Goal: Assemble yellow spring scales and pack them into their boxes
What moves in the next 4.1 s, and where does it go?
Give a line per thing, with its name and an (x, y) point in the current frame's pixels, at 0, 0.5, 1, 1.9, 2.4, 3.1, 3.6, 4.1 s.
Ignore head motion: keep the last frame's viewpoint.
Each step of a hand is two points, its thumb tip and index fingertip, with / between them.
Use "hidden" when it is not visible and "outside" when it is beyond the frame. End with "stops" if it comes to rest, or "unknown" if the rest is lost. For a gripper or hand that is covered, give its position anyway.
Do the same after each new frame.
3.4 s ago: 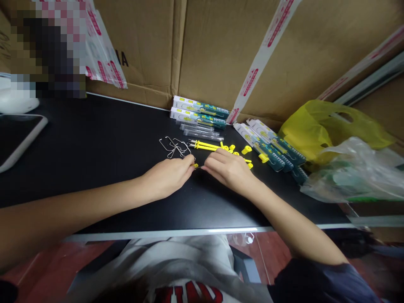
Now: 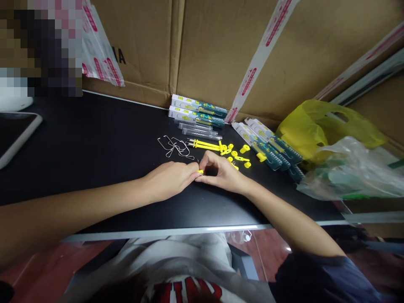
yellow scale rod with spring: (199, 172) (200, 172) (193, 169) (191, 145) (188, 142) (183, 143) (179, 155) (181, 162)
metal wire hook: hidden hidden hidden hidden (200, 163) (192, 168) (179, 180) (183, 185)
left hand: (197, 173)/(190, 178) (198, 174)/(192, 181) (197, 162)/(197, 162) (195, 143)/(189, 139) (189, 135)/(185, 133) (186, 135)/(182, 121) (189, 144)/(190, 137) (192, 151)/(191, 146)
right hand: (196, 181)/(202, 171) (198, 179)/(203, 174) (205, 171)/(208, 171) (200, 160)/(208, 162) (196, 168)/(202, 164) (194, 177)/(198, 178) (192, 184)/(195, 179) (231, 151)/(226, 151)

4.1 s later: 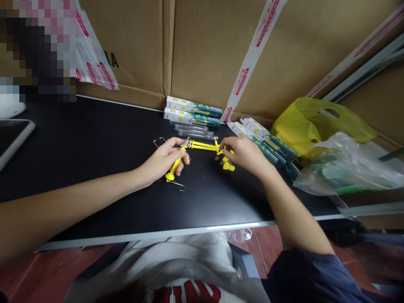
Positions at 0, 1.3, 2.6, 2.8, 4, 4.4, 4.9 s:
yellow scale rod with spring: (177, 162) (176, 164) (169, 181) (170, 181) (169, 183) (166, 187) (169, 183)
metal wire hook: (179, 186) (173, 186) (154, 200) (155, 201) stops
short yellow adjuster stem: (223, 149) (223, 143) (206, 158) (204, 159) (203, 165) stops
left hand: (187, 152)/(187, 147) (192, 147)/(190, 152) (193, 161)/(185, 163) (193, 162)/(185, 163) (194, 163)/(184, 165) (193, 164)/(185, 166) (196, 160)/(186, 164)
right hand: (226, 150)/(221, 150) (221, 141)/(226, 139) (201, 159)/(206, 161) (199, 160)/(205, 163) (199, 164)/(203, 167) (197, 166)/(201, 168) (195, 167)/(199, 169)

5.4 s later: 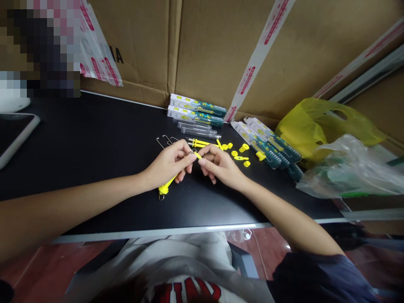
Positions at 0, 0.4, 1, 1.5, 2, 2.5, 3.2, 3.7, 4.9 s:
yellow scale rod with spring: (173, 178) (171, 180) (169, 184) (169, 185) (173, 180) (180, 176) (181, 172) (181, 172) (180, 175)
metal wire hook: (162, 197) (157, 196) (157, 200) (156, 200) (149, 202) (170, 202) (176, 200) (175, 199) (171, 200)
short yellow adjuster stem: (201, 158) (204, 158) (206, 160) (208, 161) (206, 157) (208, 152) (203, 142) (203, 141) (206, 144)
clear plastic tube: (199, 131) (199, 131) (199, 131) (199, 131) (199, 131) (199, 131) (199, 130) (213, 106) (216, 130)
left hand: (198, 155)/(188, 158) (199, 156)/(192, 160) (199, 157)/(193, 166) (199, 159)/(190, 169) (198, 158)/(190, 171) (200, 156)/(201, 162) (199, 152)/(200, 154) (200, 152)/(200, 154) (204, 158)/(186, 153)
right hand: (199, 160)/(200, 158) (198, 162)/(205, 160) (199, 164)/(208, 163) (202, 163)/(211, 165) (210, 156)/(208, 158) (209, 153)/(204, 146) (211, 137)/(209, 131) (219, 128)/(222, 123) (204, 143)/(202, 139)

